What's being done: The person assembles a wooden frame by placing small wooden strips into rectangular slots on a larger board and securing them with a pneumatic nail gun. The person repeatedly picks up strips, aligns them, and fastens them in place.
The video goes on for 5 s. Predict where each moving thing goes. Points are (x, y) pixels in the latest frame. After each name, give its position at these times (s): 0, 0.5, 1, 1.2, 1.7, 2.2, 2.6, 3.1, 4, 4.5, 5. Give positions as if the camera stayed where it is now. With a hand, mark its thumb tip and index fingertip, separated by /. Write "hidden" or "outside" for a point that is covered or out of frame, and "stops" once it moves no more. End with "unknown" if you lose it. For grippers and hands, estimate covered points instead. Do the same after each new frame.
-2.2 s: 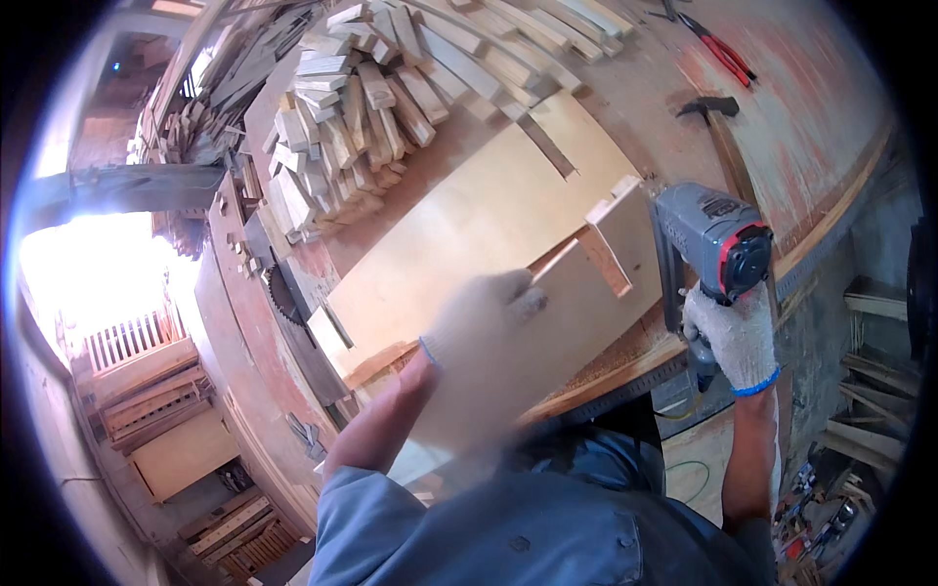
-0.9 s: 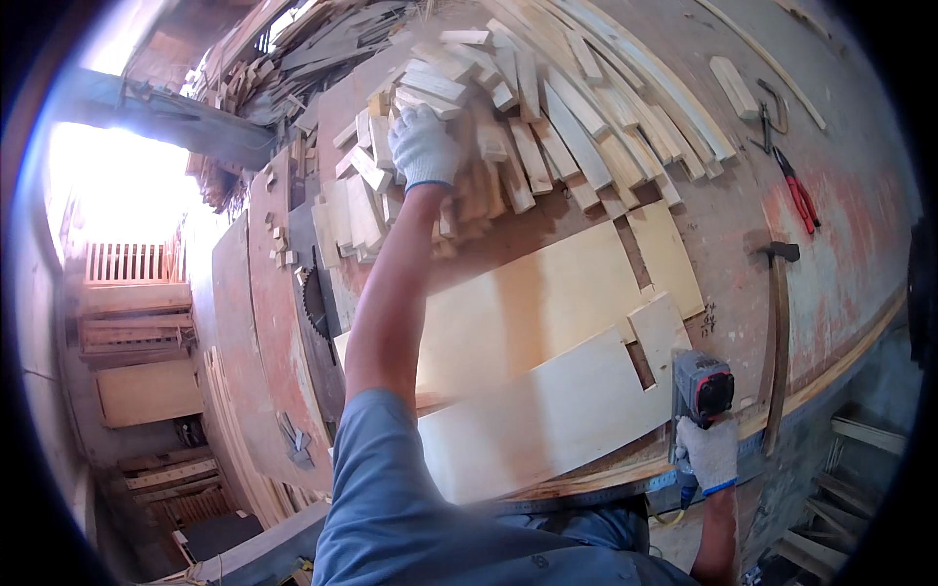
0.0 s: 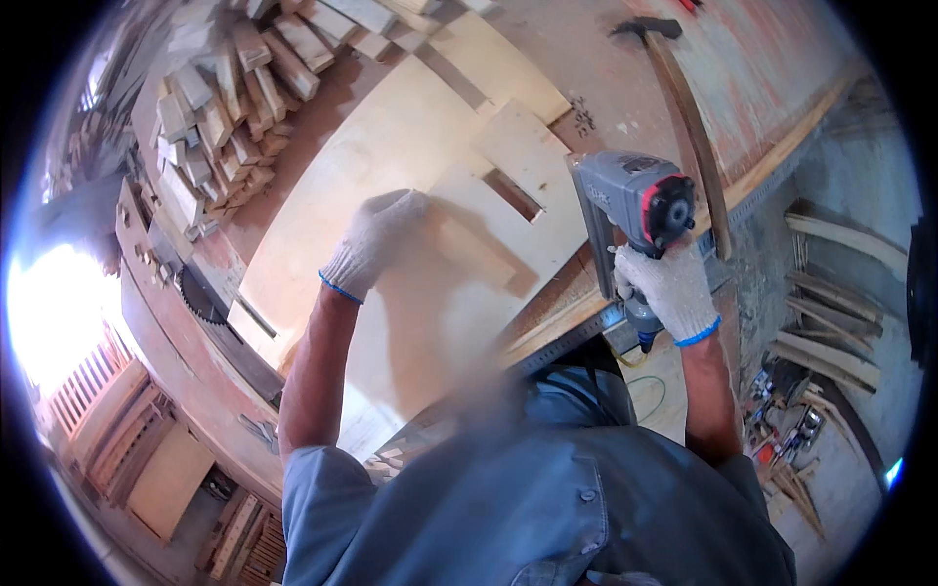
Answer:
grey and red pneumatic nail gun: (633, 208) (713, 355) (675, 360) (677, 362) (674, 372) (673, 376) (677, 376) (677, 378) (675, 388) (660, 371) (673, 360)
pale slotted plywood board: (440, 293) (495, 316) (503, 323) (517, 328) (543, 334) (539, 338) (540, 335) (535, 336) (548, 342) (557, 346) (556, 338)
short wooden block: (466, 243) (535, 291) (535, 271) (499, 182) (579, 258) (581, 273) (588, 278) (585, 279) (596, 286) (602, 287) (606, 280)
left hand: (420, 205)/(422, 219) (485, 239)/(486, 258) (494, 236)/(497, 234) (467, 158)/(468, 150) (558, 221)/(555, 228) (555, 229)/(555, 229) (559, 241)/(566, 239) (553, 246)/(552, 236) (578, 281)/(579, 270) (587, 285)/(589, 273) (596, 292)/(593, 286)
right hand: (622, 253)/(626, 270) (681, 393)/(689, 382) (652, 397)/(667, 371) (653, 399)/(672, 365) (650, 404)/(659, 387) (642, 409)/(651, 390) (648, 407)/(653, 397) (646, 409)/(651, 397) (643, 419)/(656, 401) (636, 411)/(644, 383) (652, 402)/(657, 383)

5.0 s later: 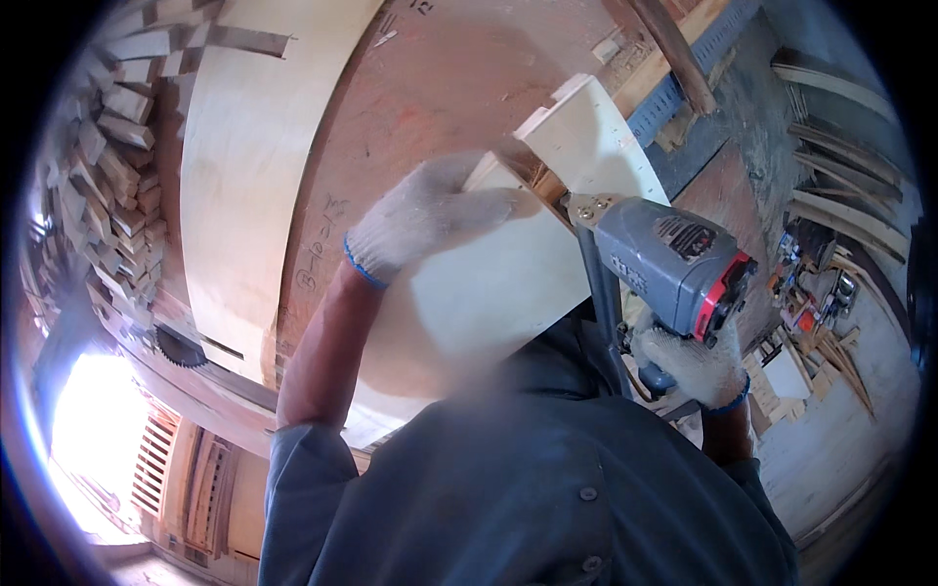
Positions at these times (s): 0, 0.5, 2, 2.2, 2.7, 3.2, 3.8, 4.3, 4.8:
grey and red pneumatic nail gun: (664, 271) (676, 245) (632, 340) (627, 344) (617, 345) (637, 339) (639, 322) (646, 310) (648, 287)
pale slotted plywood board: (476, 286) (468, 289) (479, 287) (479, 285) (485, 290) (511, 312) (512, 309) (515, 308) (508, 314)
left hand: (512, 208)/(516, 197) (518, 205)/(525, 186) (501, 203)/(509, 191) (503, 205)/(512, 188) (497, 189)/(487, 181) (544, 219)/(532, 194) (547, 206)/(537, 185) (513, 158)/(519, 160) (498, 183)/(491, 177)
right hand: (644, 334)/(647, 307) (661, 325)/(651, 309) (607, 404)/(612, 361) (605, 407)/(601, 364) (599, 405)/(599, 355) (611, 407)/(614, 360) (608, 377)/(618, 354) (613, 375)/(619, 350) (617, 345)/(633, 308)

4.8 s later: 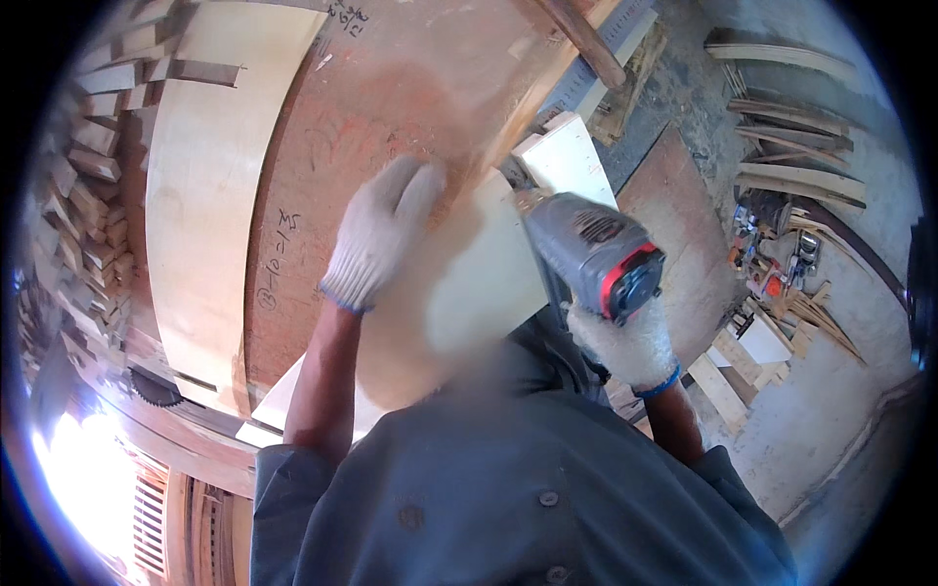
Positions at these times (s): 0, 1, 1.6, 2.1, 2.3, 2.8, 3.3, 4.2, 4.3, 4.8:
grey and red pneumatic nail gun: (589, 256) (649, 187) (625, 148) (631, 168) (638, 178) (617, 167) (603, 146) (601, 144) (612, 147) (657, 106)
pale slotted plywood board: (457, 300) (382, 308) (393, 303) (424, 275) (430, 272) (410, 302) (393, 311) (408, 315) (413, 305) (375, 331)
short wooden block: hidden (400, 157) (464, 140) (503, 133) (512, 135) (493, 134) (469, 118) (460, 121) (470, 114) (494, 113)
long wooden strip: hidden hidden hidden hidden hidden (167, 155) (233, 183) (337, 332) (351, 325) (344, 368)
left hand: (432, 180)/(427, 178) (351, 345)/(334, 347) (308, 274)/(297, 248) (154, 73)/(147, 81) (149, 49)/(132, 73) (258, 257)/(236, 223) (242, 203)/(230, 208) (341, 371)/(319, 327) (344, 346)/(330, 310) (360, 330)/(366, 322)
right hand: (569, 316)/(579, 280) (636, 257)/(638, 263) (620, 208)/(620, 210) (611, 232)/(619, 208) (611, 241)/(620, 214) (604, 226)/(609, 205) (598, 213)/(596, 188) (578, 233)/(579, 171) (586, 227)/(590, 170) (636, 159)/(623, 123)

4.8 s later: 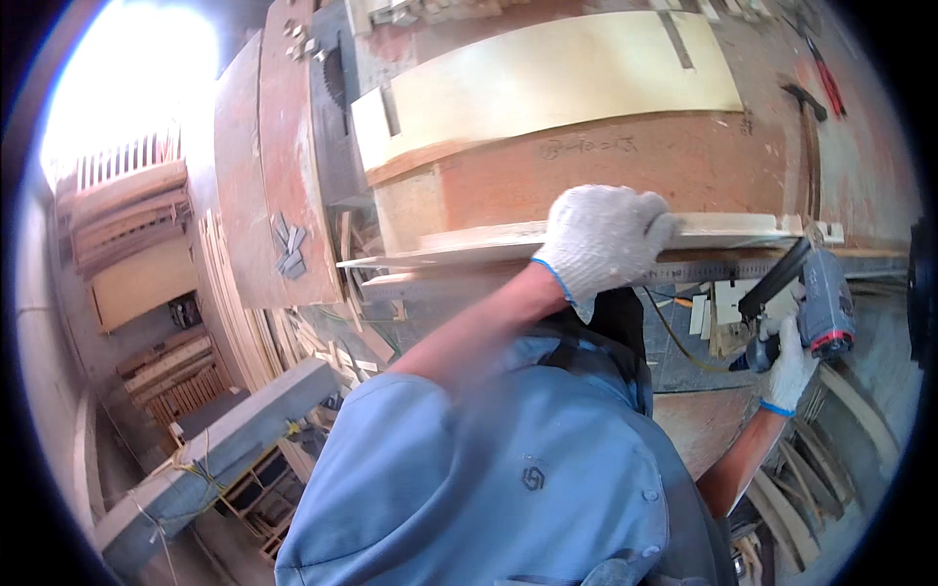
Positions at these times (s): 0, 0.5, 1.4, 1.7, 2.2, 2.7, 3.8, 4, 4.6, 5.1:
grey and red pneumatic nail gun: (818, 300) (820, 311) (807, 306) (820, 313) (817, 297) (756, 338) (735, 305) (744, 304) (780, 356) (740, 246)
pale slotted plywood board: (601, 246) (613, 248) (670, 246) (608, 246) (632, 237) (670, 235) (676, 227) (669, 218) (601, 219) (599, 319)
short wooden block: (788, 226) (788, 225) (788, 224) (787, 222) (786, 218) (785, 214) (782, 195) (775, 192) hidden hidden
long wooden strip: (594, 230) (609, 232) (665, 226) (610, 235) (628, 222) (658, 205) (664, 193) (658, 181) hidden hidden
left hand: (661, 223)/(644, 228) (670, 238)/(649, 238) (671, 225)/(646, 225) (677, 236)/(649, 236) (686, 240)/(652, 222) (663, 222)/(639, 208) (673, 220)/(642, 206) (652, 201)/(628, 189) (576, 147)/(564, 168) (564, 275)/(563, 298)
right hand: (792, 316)/(797, 298) (783, 326)/(780, 330) (771, 318)/(767, 323) (787, 325)/(794, 312) (779, 310)/(789, 291) (723, 353)/(728, 323) (698, 305)/(698, 276) (710, 312)/(714, 282) (746, 376)/(754, 342) (736, 297)/(730, 292)

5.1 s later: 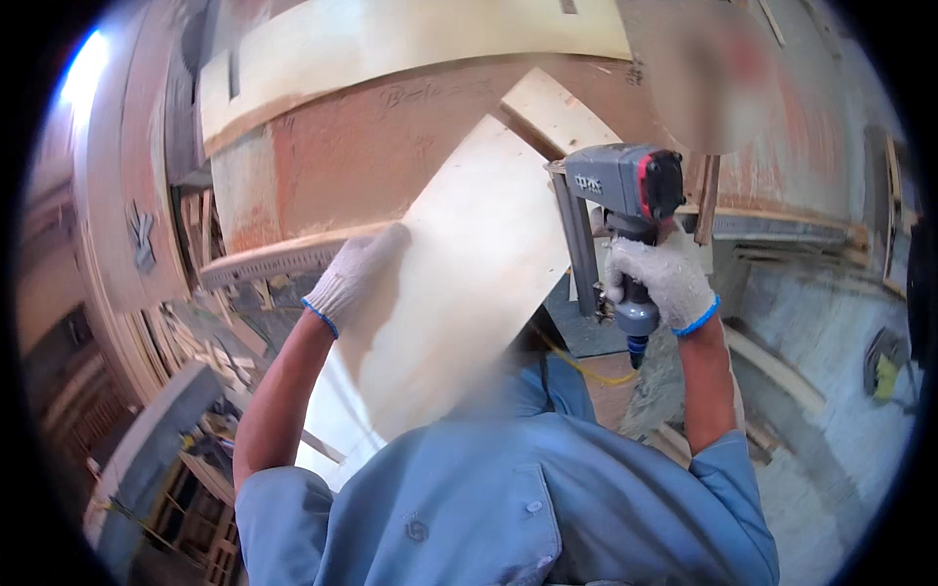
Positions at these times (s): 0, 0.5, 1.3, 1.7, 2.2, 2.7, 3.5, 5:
grey and red pneumatic nail gun: (619, 190) (635, 183) (605, 164) (577, 136) (535, 166) (498, 215) (457, 280) (478, 315)
pale slotted plywood board: (447, 286) (454, 312) (460, 290) (450, 298) (440, 300) (452, 291) (440, 292) (412, 294)
left hand: (401, 236)/(404, 263) (353, 370)/(362, 363) (367, 329)/(371, 334) (363, 323)/(367, 332) (366, 308)/(369, 325) (390, 279)/(385, 301) (346, 332)/(363, 315) (349, 357)/(362, 364)
right hand: (616, 251)/(607, 246) (634, 227)/(628, 225) (602, 219)/(594, 199) (579, 187)/(579, 182) (541, 226)/(544, 216) (499, 284)/(504, 260) (463, 354)/(462, 320) (468, 374)/(468, 364)

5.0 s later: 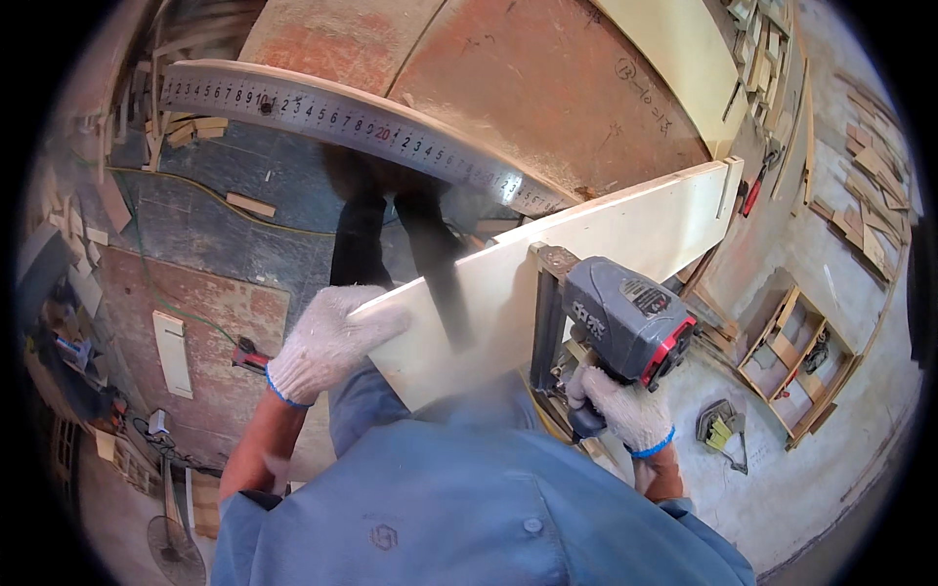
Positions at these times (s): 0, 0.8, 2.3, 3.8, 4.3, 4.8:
grey and red pneumatic nail gun: (619, 319) (673, 330) (721, 324) (729, 315) (740, 315) (719, 378)
pale slotted plywood board: (557, 271) (618, 278) (629, 215) (686, 204) (708, 214) (692, 186)
long wooden strip: (594, 205) hidden (658, 220) (709, 204) (735, 211) hidden
left hand: (410, 318)/(398, 324) (435, 300)/(421, 276) unknown
right hand: (587, 370)/(582, 359) (639, 369)/(641, 338) (703, 332)/(701, 315) (713, 310)/(710, 296) (720, 301)/(711, 300) (706, 374)/(709, 355)

